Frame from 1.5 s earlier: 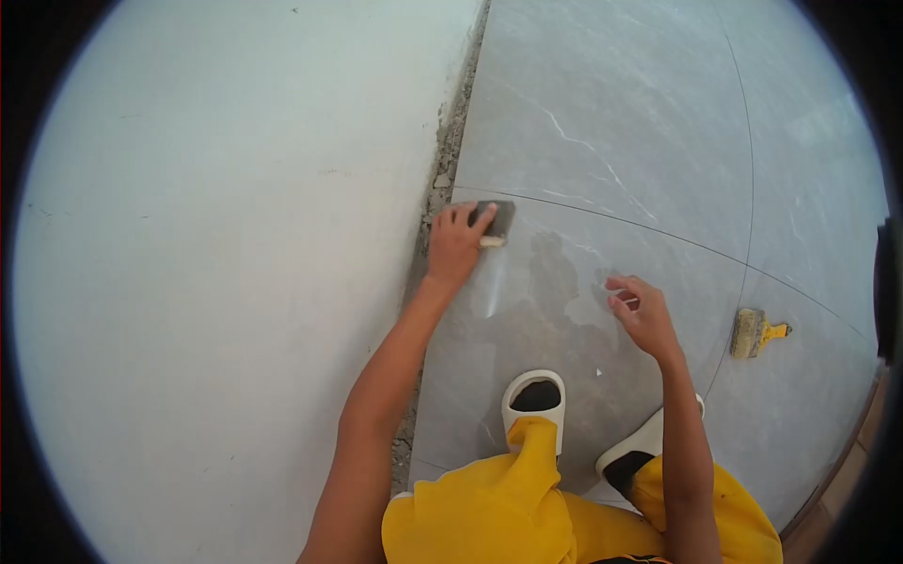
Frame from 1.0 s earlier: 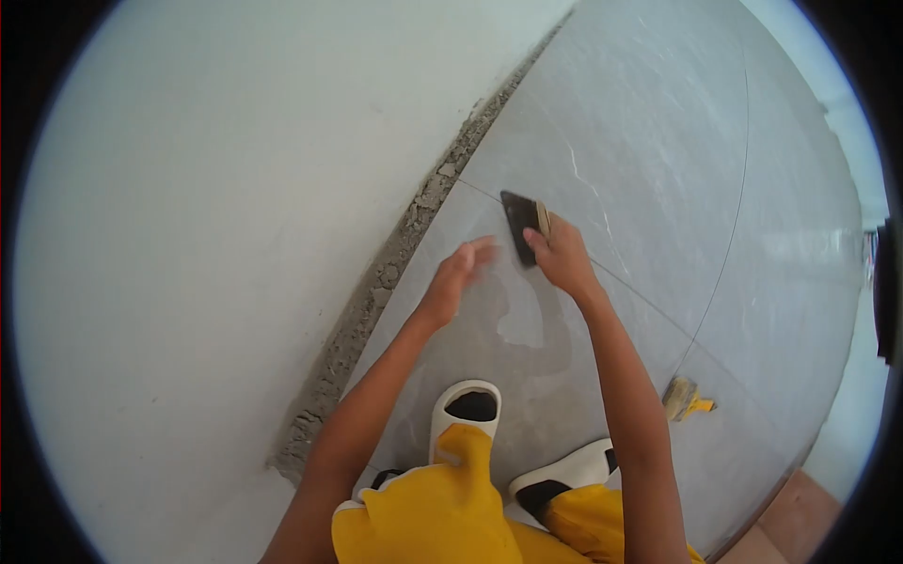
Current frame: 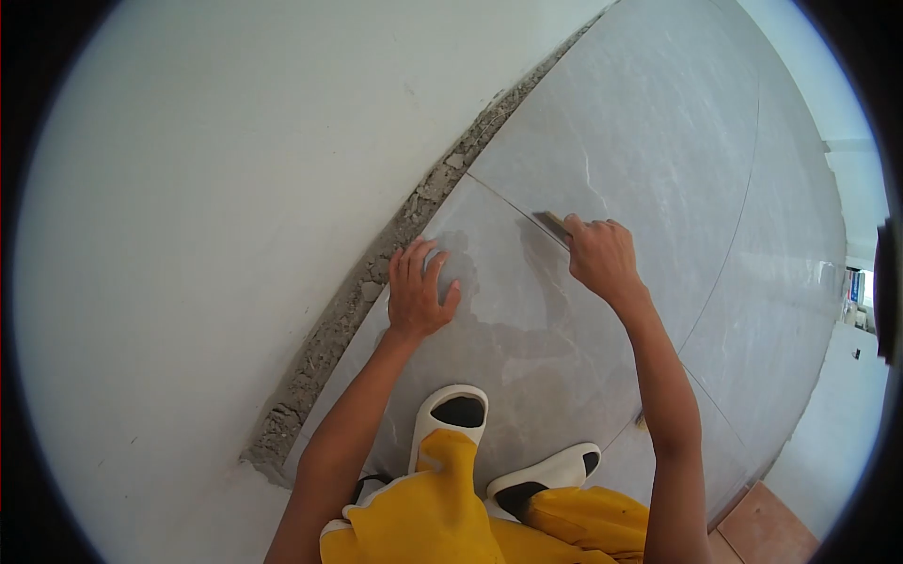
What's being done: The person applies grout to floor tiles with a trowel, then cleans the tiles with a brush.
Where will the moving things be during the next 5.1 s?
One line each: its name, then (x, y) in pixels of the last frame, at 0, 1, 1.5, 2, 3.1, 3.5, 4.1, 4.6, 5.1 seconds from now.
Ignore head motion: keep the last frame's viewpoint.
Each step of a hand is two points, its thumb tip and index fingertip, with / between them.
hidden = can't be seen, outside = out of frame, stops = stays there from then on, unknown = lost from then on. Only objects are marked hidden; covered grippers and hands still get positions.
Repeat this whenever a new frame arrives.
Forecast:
dark flat grout trowel with wooden grip: (555, 227) (469, 193) (577, 167) (501, 181) (438, 292) (439, 291) (455, 328) (488, 259) (421, 313)
wide yellow-handled brush: (642, 420) (642, 420) (642, 420) (642, 420) (700, 290) (709, 316) (627, 258) (677, 356) (669, 367)
right hand: (577, 239)/(577, 228) (479, 223)/(483, 218) (574, 164)/(589, 145) (498, 201)/(508, 176) (672, 290)/(671, 300) (689, 306)/(694, 304) (588, 256)/(582, 267) (664, 348)/(659, 346) (660, 358)/(660, 367)

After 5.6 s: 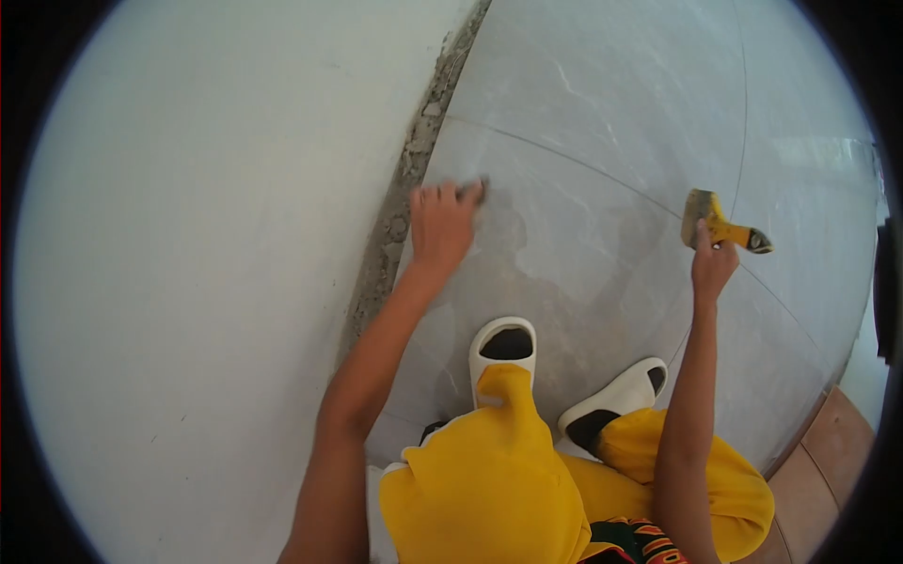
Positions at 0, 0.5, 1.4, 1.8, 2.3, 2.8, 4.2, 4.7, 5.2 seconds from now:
dark flat grout trowel with wooden grip: (468, 192) (498, 141) (461, 265) (469, 201) (468, 191) (520, 190) (506, 95) (508, 104) (558, 126)
wide yellow-handled brush: (714, 226) (727, 230) (805, 216) (763, 193) (608, 56) (699, 117) stops
left hand: (463, 213)/(478, 188) (490, 157)/(500, 138) (443, 216)/(467, 206) (445, 140)/(484, 152) (460, 136)/(464, 148) (471, 195)/(481, 201) (433, 298)/(443, 293) (434, 310)/(444, 301) (433, 309)/(443, 303)
right hand: (707, 222)/(711, 233) (717, 231)/(719, 246) (782, 234)/(794, 254) (746, 199)/(754, 211) (566, 109)/(567, 102) (541, 187)/(540, 184) (515, 91)/(511, 61) (519, 99)/(505, 77) (563, 118)/(536, 107)

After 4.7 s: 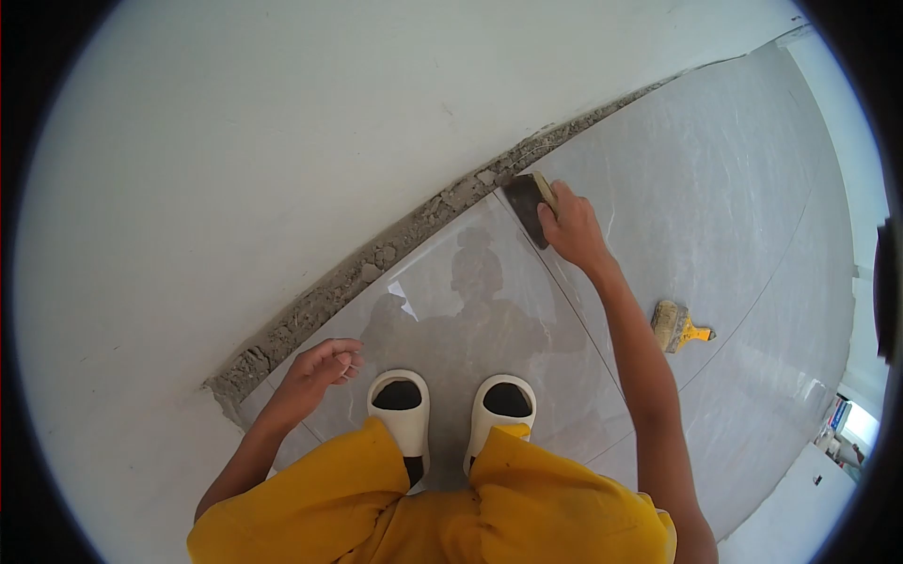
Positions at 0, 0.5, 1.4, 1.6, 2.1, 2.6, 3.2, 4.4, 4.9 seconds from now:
dark flat grout trowel with wooden grip: (531, 206) (558, 258) (495, 220) (486, 236) (427, 298) (506, 221) (556, 205) (544, 195) (562, 266)
right hand: (544, 208)/(547, 179) (567, 254)/(552, 228) (495, 254)/(501, 243) (497, 261)/(502, 250) (437, 318)/(439, 298) (514, 250)/(522, 239) (563, 220)/(567, 209) (547, 195)/(561, 174) (569, 261)/(564, 240)

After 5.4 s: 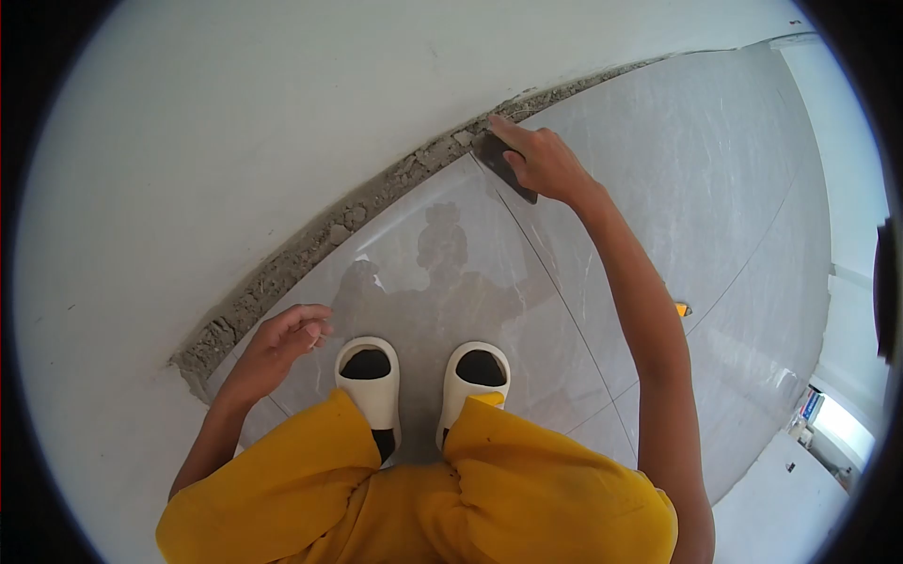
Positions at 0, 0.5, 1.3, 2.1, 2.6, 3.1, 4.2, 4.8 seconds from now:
dark flat grout trowel with wooden grip: (501, 162) (496, 157) (500, 167) (580, 318) (521, 335) (410, 315) (384, 296) (360, 295)
wide yellow-handled brush: (681, 309) (681, 309) (681, 309) (681, 309) (681, 309) (658, 306) (586, 188) (605, 238)
left hand: (315, 325)/(330, 318) (320, 331)/(332, 320) (338, 332)/(350, 320) (363, 311)/(370, 304) (477, 351)/(474, 314) (430, 306)/(428, 289) (393, 315)/(407, 278) (365, 317)/(379, 278)
right hand: (513, 154)/(495, 118) (511, 151)/(490, 124) (509, 158)/(491, 129) (596, 339)/(583, 305) (521, 370)/(528, 343) (659, 303)/(664, 323) (534, 194)/(564, 167) (553, 249)/(585, 216)

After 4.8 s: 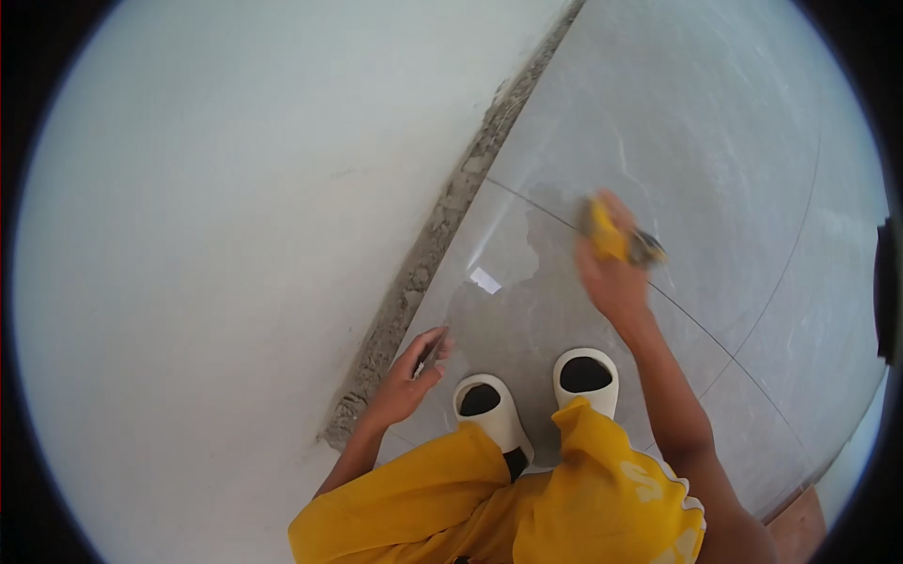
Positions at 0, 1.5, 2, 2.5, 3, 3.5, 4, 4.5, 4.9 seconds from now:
dark flat grout trowel with wooden grip: (430, 352) (439, 353) (477, 348) (476, 345) (429, 324) (439, 322) (431, 359) (425, 313) (437, 301)
wide yellow-handled brush: (611, 233) (710, 230) (664, 223) (654, 235) (617, 148) (548, 112) (534, 165) (616, 31) (503, 238)
left hand: (440, 370)/(443, 331) (439, 373)/(451, 343) (473, 371)/(481, 337) (471, 366)/(490, 336) (436, 341)/(442, 303) (451, 340)/(444, 305) (441, 380)/(434, 342) (423, 313)/(420, 304) (429, 292)/(420, 290)
right hand: (590, 241)/(605, 194) (678, 236)/(695, 233) (632, 230)/(641, 192) (647, 273)/(645, 233) (624, 182)/(619, 155) (538, 126)/(549, 124) (517, 173)/(525, 168) (598, 41)/(607, 33) (521, 244)/(516, 227)

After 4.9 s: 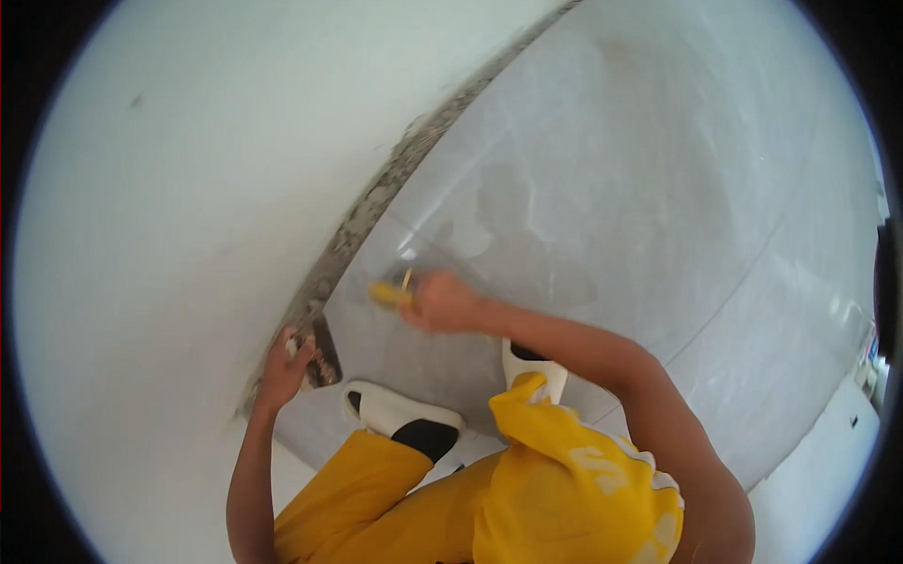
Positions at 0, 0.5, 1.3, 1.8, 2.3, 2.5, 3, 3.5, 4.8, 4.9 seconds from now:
dark flat grout trowel with wooden grip: (319, 351) (396, 247) (533, 157) (688, 234) (714, 330) (652, 205) (516, 112) (725, 283) (660, 293) (652, 314)
wide yellow-handled brush: (395, 292) (734, 143) (747, 328) (747, 330) (751, 334) (711, 350) (764, 285) (741, 383) (734, 367) (752, 397)
left hand: (310, 344)/(305, 335) (385, 245)/(375, 245) (553, 148)/(532, 154) (691, 244)/(676, 228) (708, 327)/(705, 313) (673, 234)/(662, 219) (527, 103)/(491, 86) (718, 275)/(718, 256) (649, 305)/(663, 304) (644, 326)/(658, 329)
right hand: (410, 305)/(411, 282) (725, 140)/(728, 139) (749, 328)/(746, 331) (748, 329)/(747, 333) (755, 334)/(755, 337) (713, 349)/(718, 350) (756, 287)/(752, 295) (747, 382)/(747, 380) (730, 357)/(724, 366) (752, 388)/(752, 391)

